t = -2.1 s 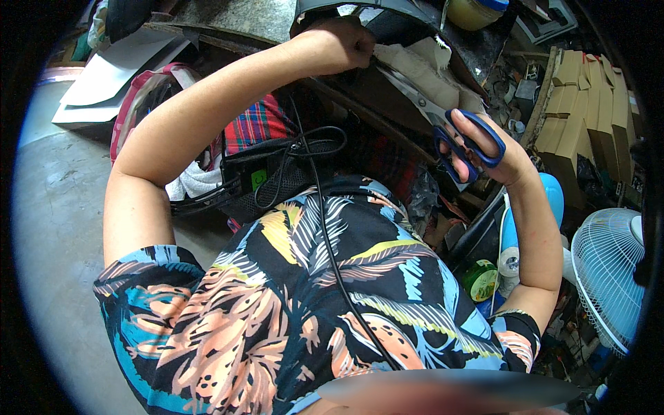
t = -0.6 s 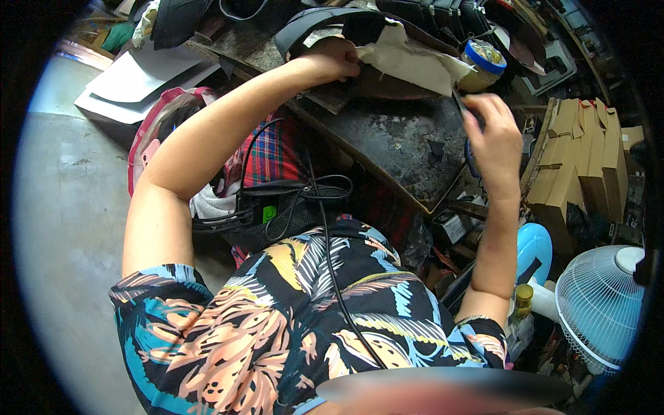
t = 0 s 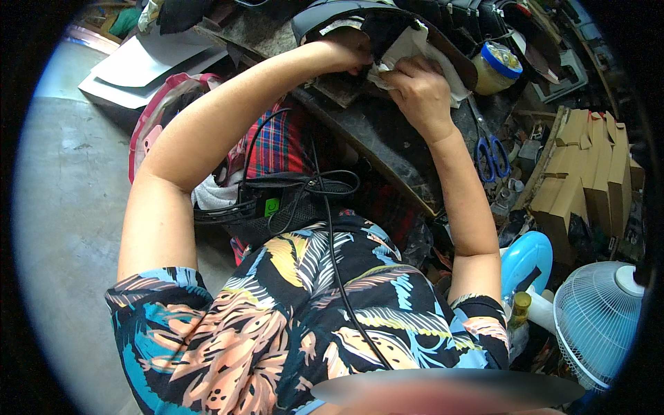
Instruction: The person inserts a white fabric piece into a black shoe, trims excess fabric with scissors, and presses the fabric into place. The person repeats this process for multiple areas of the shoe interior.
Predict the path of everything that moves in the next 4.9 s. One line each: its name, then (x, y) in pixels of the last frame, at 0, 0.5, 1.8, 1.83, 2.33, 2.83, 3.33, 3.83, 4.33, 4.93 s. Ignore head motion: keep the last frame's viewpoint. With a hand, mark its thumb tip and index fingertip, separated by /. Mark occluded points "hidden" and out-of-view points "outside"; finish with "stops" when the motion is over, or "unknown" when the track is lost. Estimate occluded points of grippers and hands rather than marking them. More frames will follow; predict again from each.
black shoe upper: (371, 25) (378, 30) (382, 41) (383, 41) (382, 31) (372, 32) (377, 27) (381, 23) (379, 30) (385, 24)
white fabric piece: (417, 60) (417, 67) (411, 93) (410, 92) (408, 81) (395, 87) (401, 87) (404, 86) (396, 98) (387, 104)
left hand: (372, 61)/(365, 60) (372, 63)/(366, 61) (362, 80)/(376, 78) (363, 80)/(375, 77) (368, 77)/(372, 72) (358, 72)/(359, 69) (380, 77)/(372, 54) (383, 88)/(387, 46) (366, 104)/(393, 68) (379, 67)/(381, 61)
right hand: (395, 84)/(387, 74) (389, 92)/(380, 81) (441, 102)/(444, 86) (441, 98)/(442, 82) (434, 65)/(447, 54) (416, 51)/(430, 44) (427, 51)/(436, 48) (403, 70)/(397, 58) (398, 86)/(406, 59) (376, 118)/(394, 72)

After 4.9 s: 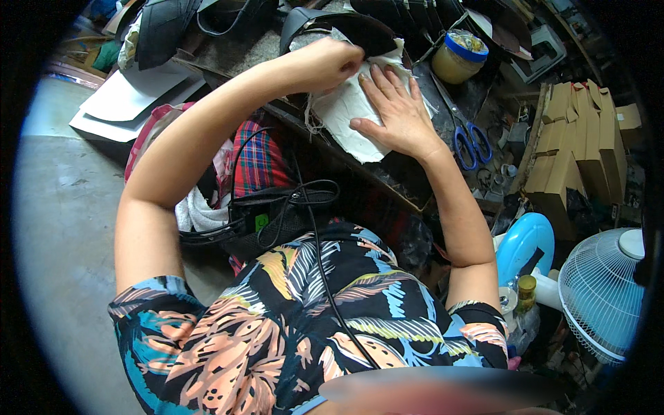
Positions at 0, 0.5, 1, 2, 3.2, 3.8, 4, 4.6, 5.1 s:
black shoe upper: (348, 31) (336, 30) stops
white fabric piece: (361, 109) (359, 106) (370, 109) (373, 109) stops
left hand: (348, 74)/(350, 68) (381, 58)/(388, 33) (386, 82)/(386, 32) (385, 68)/(378, 41) (379, 40)/(375, 38) (380, 39)/(375, 36) (380, 39)/(374, 36) (386, 52)/(376, 38) (389, 52)/(377, 37)
right hand: (352, 124)/(364, 77) (357, 121)/(365, 82) (399, 57)/(399, 55) (405, 43)/(409, 41) (401, 44)/(405, 46) (389, 50)/(394, 47) (401, 44)/(406, 44) (397, 42)/(406, 41) (408, 65)/(418, 59)

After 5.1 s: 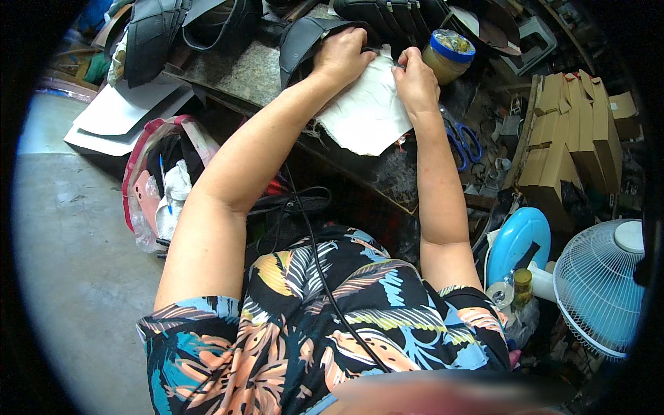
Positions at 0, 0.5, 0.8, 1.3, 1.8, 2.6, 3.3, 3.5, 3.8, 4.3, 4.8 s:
white fabric piece: (365, 109) (360, 115) (359, 110) (364, 107) (364, 106) (357, 108) (362, 109) (363, 106) (350, 103) (352, 109) (348, 113)
left hand: (375, 55)/(362, 40) (369, 53)/(362, 40) (371, 48)/(361, 39) (367, 40)/(361, 37) (369, 53)/(362, 39) (357, 47)/(359, 41) (362, 64)/(372, 53) (357, 64)/(371, 45) (334, 64)/(340, 32) (334, 73)/(345, 59) (334, 71)/(351, 57)
right hand: (394, 66)/(404, 60) (362, 81)/(367, 55) (372, 81)/(382, 58) (384, 49)/(393, 51) (388, 50)/(391, 46) (379, 67)/(374, 56) (399, 61)/(400, 45) (396, 60)/(400, 45) (377, 51)/(377, 41) (355, 37)/(369, 46) (360, 48)/(365, 49)

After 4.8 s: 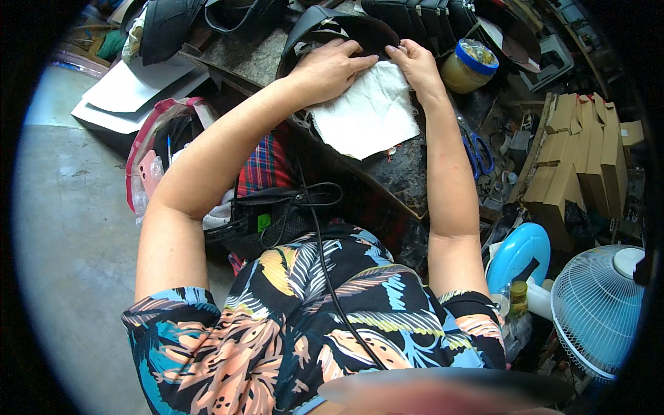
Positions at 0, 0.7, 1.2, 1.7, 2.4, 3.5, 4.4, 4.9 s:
blue-handled scissors: (470, 141) (470, 141) (470, 141) (470, 141) (470, 141) (470, 141) (443, 131) (403, 121)
black shoe upper: (340, 33) (342, 40) (352, 35) (340, 37) (348, 37) (338, 45) (349, 45) (351, 46)
white fabric piece: (365, 112) (373, 100) (379, 92) (379, 92) (379, 93) (381, 96) stops
left hand: (356, 69)/(374, 56) (380, 165)/(387, 160) (316, 78)/(323, 65) (317, 86)/(330, 79) (338, 67)/(339, 61) (343, 89)/(354, 65) (337, 80)/(335, 73) (338, 79)/(334, 73)
right hand: (383, 48)/(388, 50) (395, 44)/(390, 45) (399, 52)/(408, 31) (348, 85)/(349, 55) (360, 134)/(349, 98) (353, 141)/(354, 133) (455, 157)/(467, 136) (422, 138)/(432, 119)

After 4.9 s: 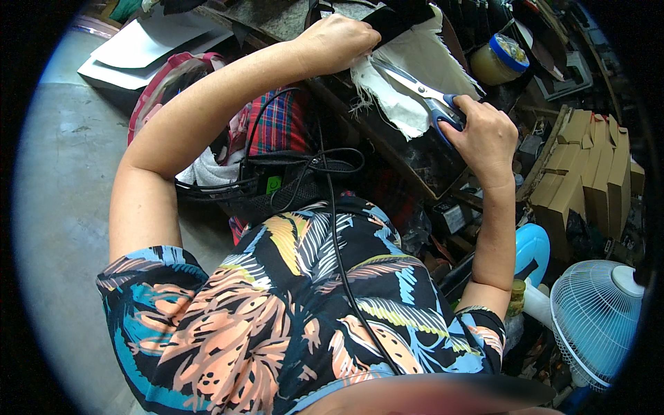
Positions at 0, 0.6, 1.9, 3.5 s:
blue-handled scissors: (431, 101) (427, 112) (488, 132) (488, 132)
black shoe upper: (386, 19) (385, 19) (372, 21) (371, 31)
left hand: (368, 49)/(365, 43) (358, 41)/(363, 37) (348, 72)/(349, 67) (340, 74)/(342, 58)
right hand: (446, 121)/(458, 103) (440, 132)/(454, 119) (386, 58)/(378, 47) (387, 66)/(382, 67)

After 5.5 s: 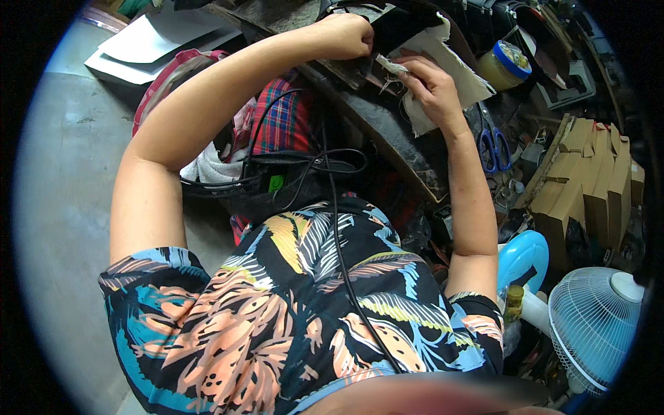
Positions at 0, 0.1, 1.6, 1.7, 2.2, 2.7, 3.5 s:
right hand: (401, 73)/(396, 64) (401, 73)/(397, 65) (393, 78)/(375, 67) (394, 79)/(377, 68) (392, 64)/(391, 54) (400, 64)/(382, 54) (396, 67)/(378, 56)

